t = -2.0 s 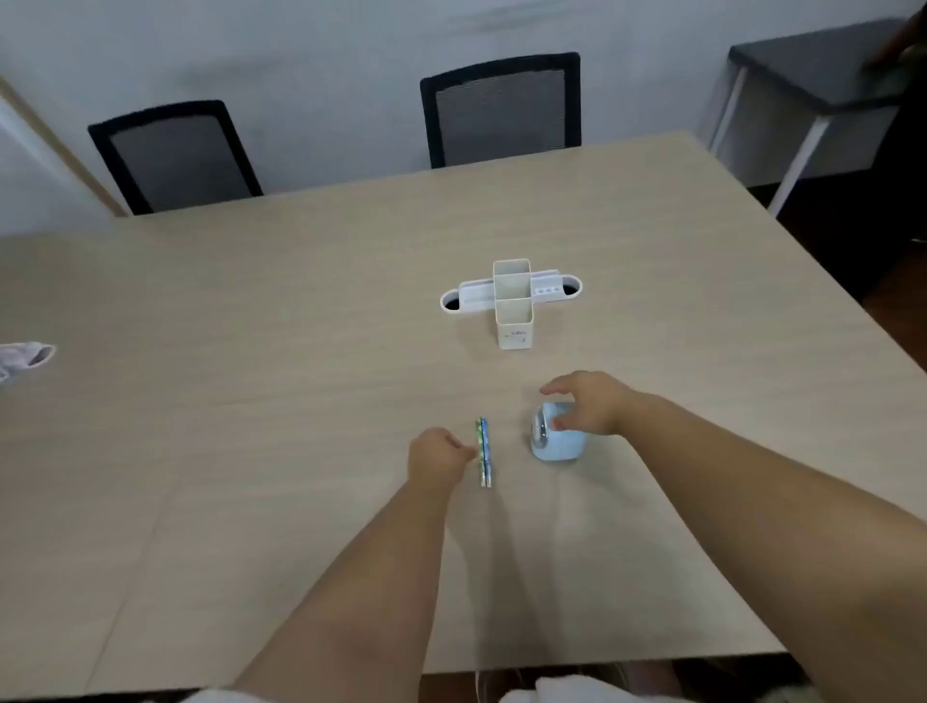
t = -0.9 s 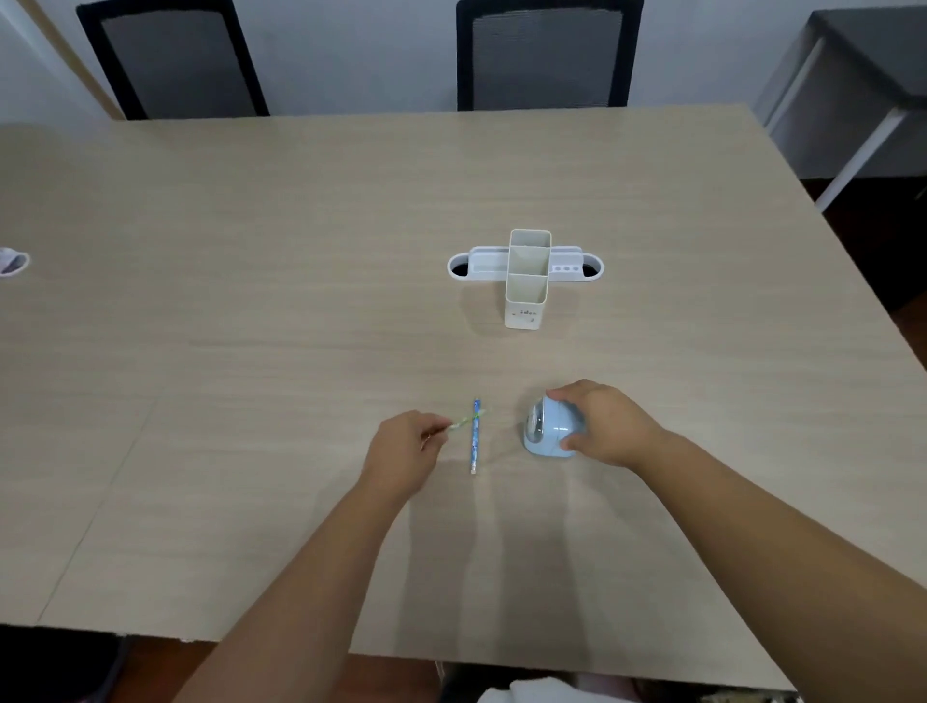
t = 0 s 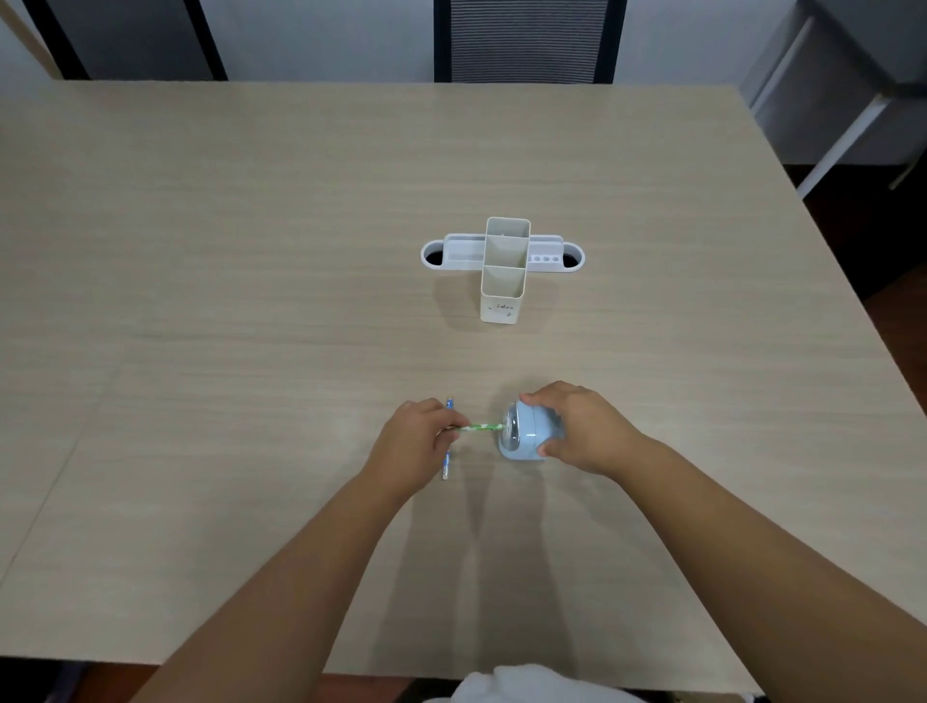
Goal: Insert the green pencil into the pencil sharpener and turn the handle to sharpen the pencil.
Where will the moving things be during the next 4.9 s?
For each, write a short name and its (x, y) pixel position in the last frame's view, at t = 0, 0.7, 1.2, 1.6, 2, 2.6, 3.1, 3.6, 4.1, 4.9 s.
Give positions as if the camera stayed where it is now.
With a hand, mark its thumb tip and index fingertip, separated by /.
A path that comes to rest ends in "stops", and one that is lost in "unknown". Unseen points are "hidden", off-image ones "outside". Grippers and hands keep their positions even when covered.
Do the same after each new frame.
light blue crank pencil sharpener: (530, 432) (532, 430) (548, 428) stops
left hand: (451, 429)/(468, 421) (480, 430)/(493, 419) (559, 469)/(549, 390) (549, 471)/(541, 410) (548, 465)/(542, 409) (542, 464)/(542, 410) stops
right hand: (540, 449)/(523, 393) (538, 455)/(527, 379) (584, 441)/(573, 422) (583, 452)/(576, 447) (583, 409)/(575, 404) (592, 415)/(590, 413) (586, 448)/(585, 454) (592, 445)/(588, 444) (583, 403)/(581, 406) (581, 436)/(578, 439)

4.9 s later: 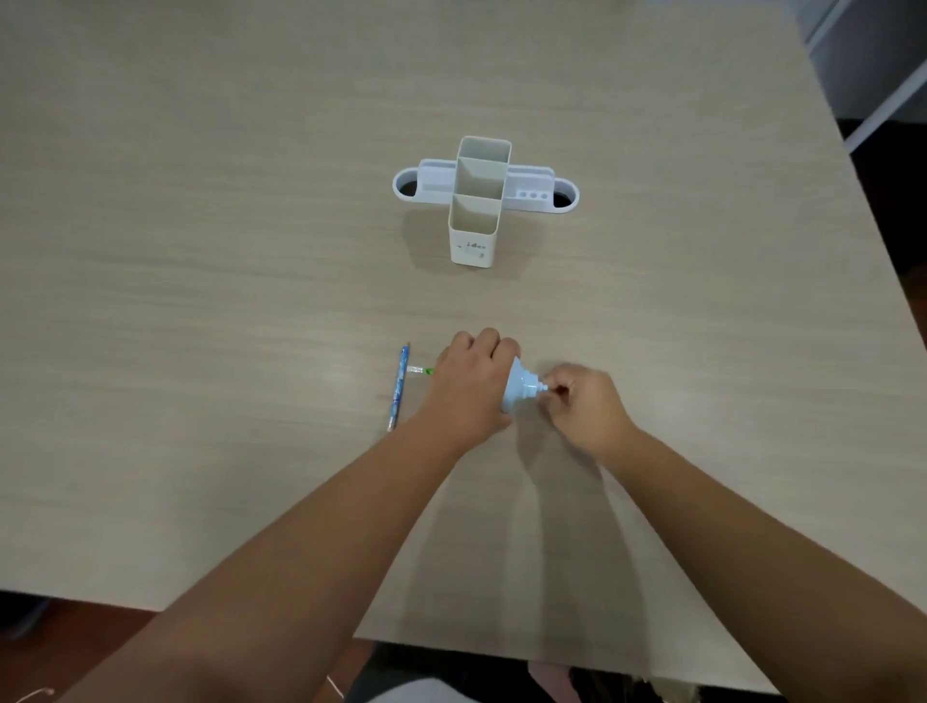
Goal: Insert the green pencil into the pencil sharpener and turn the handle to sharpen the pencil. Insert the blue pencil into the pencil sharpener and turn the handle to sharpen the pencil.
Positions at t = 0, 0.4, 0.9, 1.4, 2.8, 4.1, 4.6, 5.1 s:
green pencil: (427, 371) (427, 371) (427, 371) (427, 371) (427, 371) (355, 359) (349, 390) (356, 387)
light blue crank pencil sharpener: (507, 384) (508, 386) (507, 383) (508, 383) (508, 379) (484, 385) stops
left hand: (501, 416)/(503, 359) (500, 412)/(505, 362) (500, 421)/(506, 360) (502, 413)/(506, 361) (503, 418)/(508, 358) (351, 378)/(348, 373) (374, 403)/(355, 408) (411, 402)/(414, 394)
right hand: (543, 395)/(539, 398) (545, 413)/(542, 418) (549, 385)/(545, 383) (548, 376)/(543, 375) (547, 381)/(542, 381) (482, 380)/(481, 376) (477, 385)/(476, 372) (495, 400)/(480, 369)

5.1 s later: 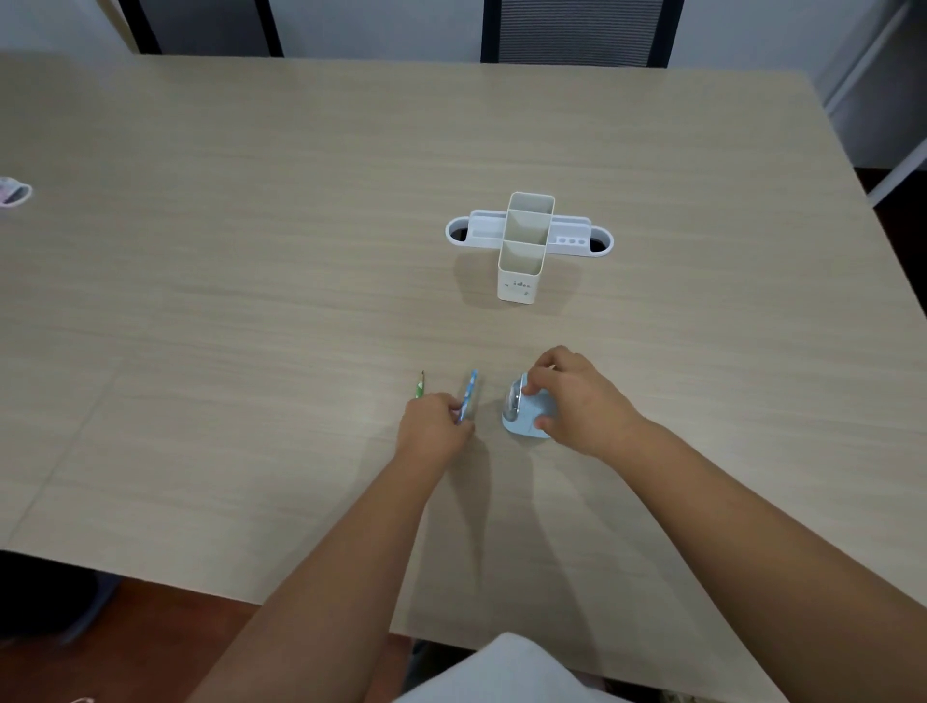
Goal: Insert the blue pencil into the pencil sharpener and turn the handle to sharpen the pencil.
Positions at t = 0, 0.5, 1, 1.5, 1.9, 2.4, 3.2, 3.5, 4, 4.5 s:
blue pencil: (466, 400) (463, 395) (496, 399) (482, 389) stops
light blue crank pencil sharpener: (530, 407) (533, 405) (534, 407) (541, 407) (550, 408) stops
left hand: (463, 421)/(465, 414) (431, 397)/(443, 395) (474, 406)/(484, 400) (501, 415)/(491, 348) (549, 444)/(547, 383) (543, 437)/(543, 386) (549, 440)/(548, 386) (552, 449)/(551, 385) (548, 444)/(547, 387) (548, 440)/(547, 391)
right hand: (542, 419)/(528, 392) (544, 421)/(531, 390) (542, 423)/(531, 394) (581, 409)/(601, 357) (586, 442)/(579, 436) (587, 401)/(588, 412) (593, 435)/(603, 445) (597, 383)/(594, 382) (591, 410)/(593, 420) (593, 440)/(599, 450)

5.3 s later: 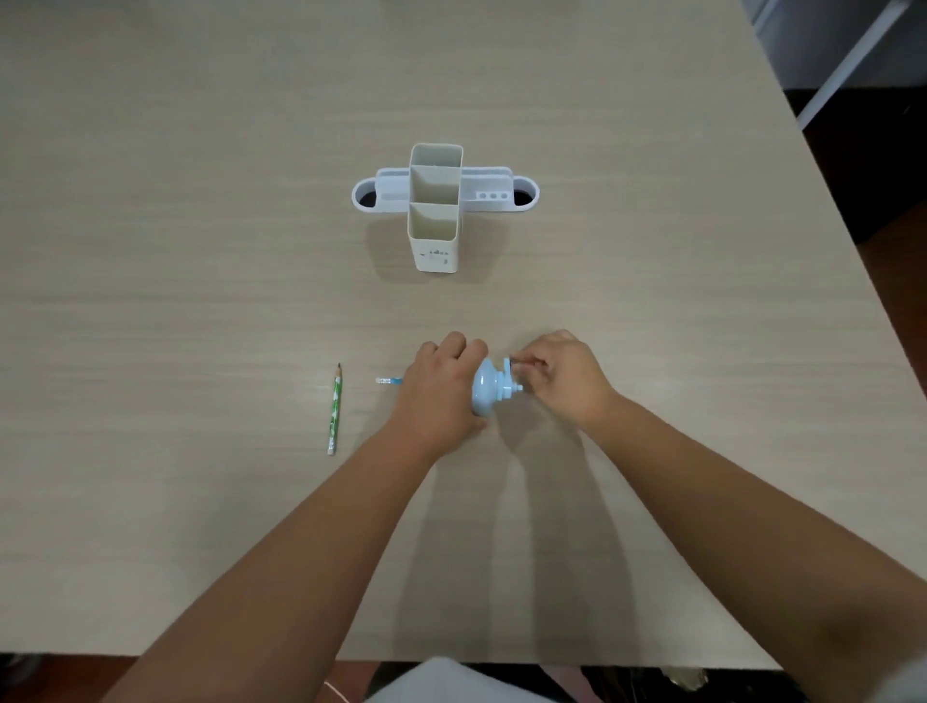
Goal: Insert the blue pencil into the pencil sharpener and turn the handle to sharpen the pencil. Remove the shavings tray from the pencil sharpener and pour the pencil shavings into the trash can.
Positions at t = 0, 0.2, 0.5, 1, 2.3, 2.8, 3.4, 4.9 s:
blue pencil: (394, 381) (394, 381) (394, 381) (394, 381) (394, 381) (394, 381) (394, 381) (343, 407)
left hand: (479, 424)/(473, 367) (476, 422)/(475, 366) (477, 421)/(472, 367) (478, 422)/(472, 369) (481, 423)/(474, 362) (483, 423)/(474, 362) (483, 425)/(476, 364) (356, 431)/(339, 416)
right hand: (521, 369)/(516, 372) (522, 424)/(524, 428) (529, 401)/(526, 409) (523, 382)/(523, 382) (522, 353)/(521, 352) (527, 405)/(531, 407) (523, 425)/(519, 420) (468, 402)/(468, 375)

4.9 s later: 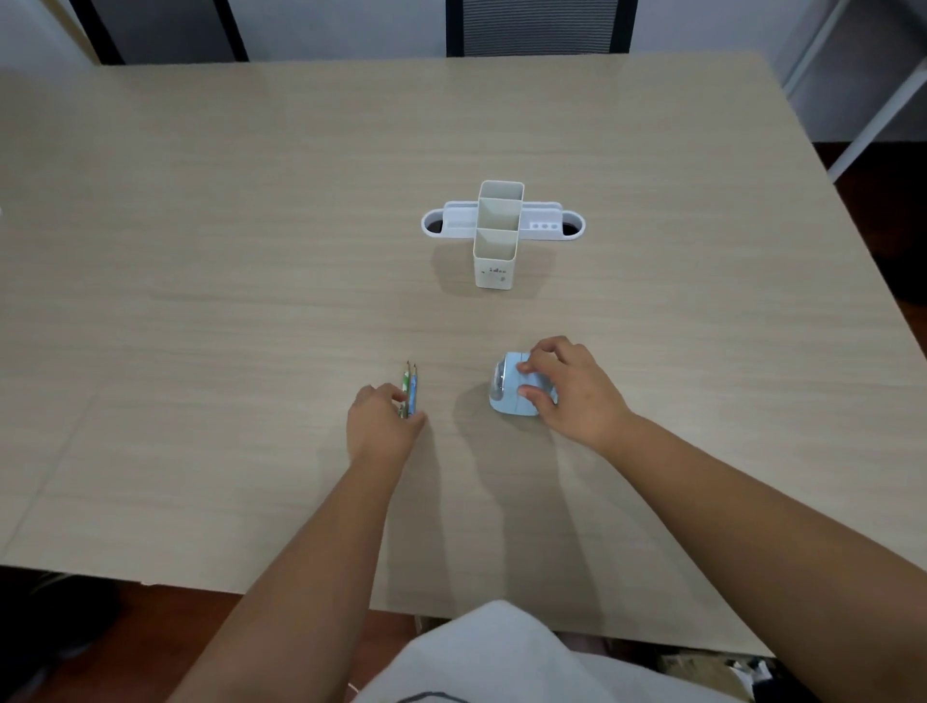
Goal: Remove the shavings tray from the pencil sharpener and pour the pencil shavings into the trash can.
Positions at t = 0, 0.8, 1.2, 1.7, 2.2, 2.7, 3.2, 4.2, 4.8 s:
light blue shavings tray: hidden hidden hidden hidden (543, 407) (607, 420) (710, 512) outside outside
left hand: (422, 416)/(407, 402) (451, 395)/(431, 371) (510, 425)/(494, 354) (518, 414)/(513, 359) (521, 420)/(516, 362) (529, 418)/(501, 338) (698, 540)/(702, 466) (820, 684)/(872, 637) (810, 676)/(862, 633)
right hand: (525, 392)/(525, 369) (526, 390)/(524, 368) (525, 391)/(522, 367) (542, 430)/(546, 415) (537, 424)/(536, 389) (616, 457)/(622, 403) (712, 560)/(729, 499) outside outside

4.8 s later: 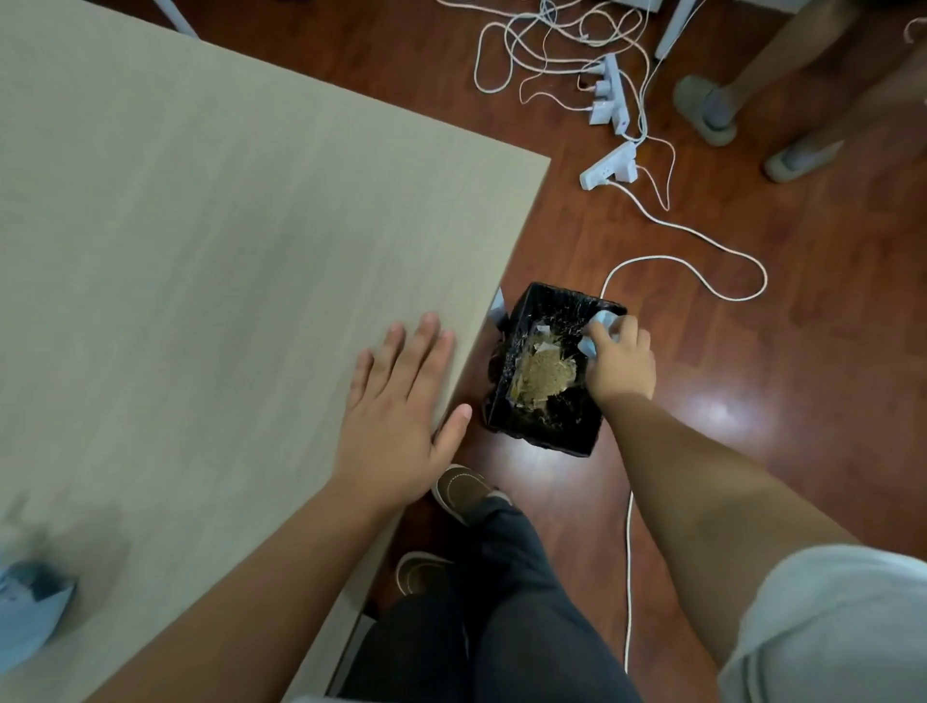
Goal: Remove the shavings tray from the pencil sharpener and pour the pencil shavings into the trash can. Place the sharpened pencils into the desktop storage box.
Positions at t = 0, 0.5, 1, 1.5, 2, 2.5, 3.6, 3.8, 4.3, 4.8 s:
light blue crank pencil sharpener: (26, 615) (26, 615) (26, 615) (26, 615) (26, 615) (26, 615) outside outside outside outside
light blue shavings tray: (598, 333) (593, 338) (593, 340) (591, 335) (589, 339) (594, 330) (60, 546) (19, 565) hidden hidden
left hand: (462, 406)/(441, 333) (461, 407)/(440, 334) (461, 408)/(440, 332) (460, 408)/(441, 332) (459, 409)/(440, 334) (458, 407)/(437, 332) outside outside outside outside
right hand: (604, 368)/(593, 337) (594, 371)/(585, 342) (594, 368)/(587, 338) (594, 367)/(583, 336) (595, 370)/(583, 337) (587, 350)/(597, 315) (63, 519)/(80, 501) (25, 534)/(23, 547) outside/(1, 579) outside

